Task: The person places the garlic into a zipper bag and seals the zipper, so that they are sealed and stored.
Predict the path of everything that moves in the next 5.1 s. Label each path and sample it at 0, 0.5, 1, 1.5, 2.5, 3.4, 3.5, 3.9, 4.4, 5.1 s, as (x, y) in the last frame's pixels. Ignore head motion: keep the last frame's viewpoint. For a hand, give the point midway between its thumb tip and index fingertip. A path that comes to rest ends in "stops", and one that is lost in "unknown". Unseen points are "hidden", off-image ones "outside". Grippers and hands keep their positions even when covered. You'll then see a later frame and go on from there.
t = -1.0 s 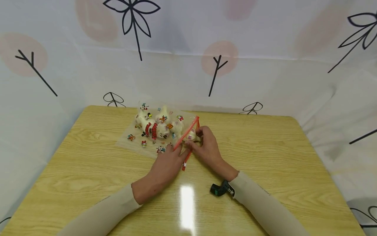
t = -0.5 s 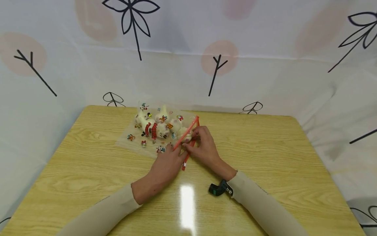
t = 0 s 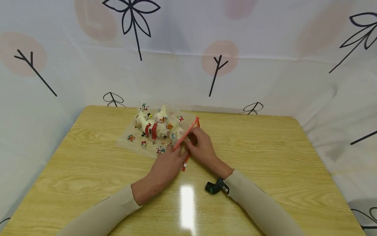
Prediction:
left hand: (190, 154) (191, 154) (190, 154) (190, 154) (189, 155) (193, 154) (193, 154) (194, 153) (194, 157) (193, 162)
right hand: (189, 138) (188, 135) (188, 133) (189, 133) (202, 141) (212, 145) (212, 145) (211, 146) (211, 146) (207, 149)

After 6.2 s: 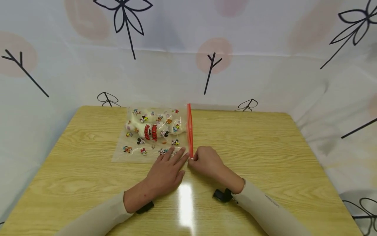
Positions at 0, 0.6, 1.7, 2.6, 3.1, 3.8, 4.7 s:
left hand: (191, 164) (192, 163) (201, 165) (198, 165) stops
right hand: (200, 165) (195, 156) (196, 155) (198, 160) (197, 157) (196, 148) (195, 136)

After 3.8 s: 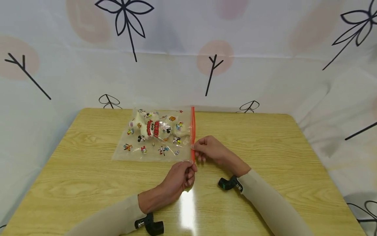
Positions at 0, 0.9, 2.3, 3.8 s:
right hand: (198, 151) (198, 138) (199, 126) (199, 115)

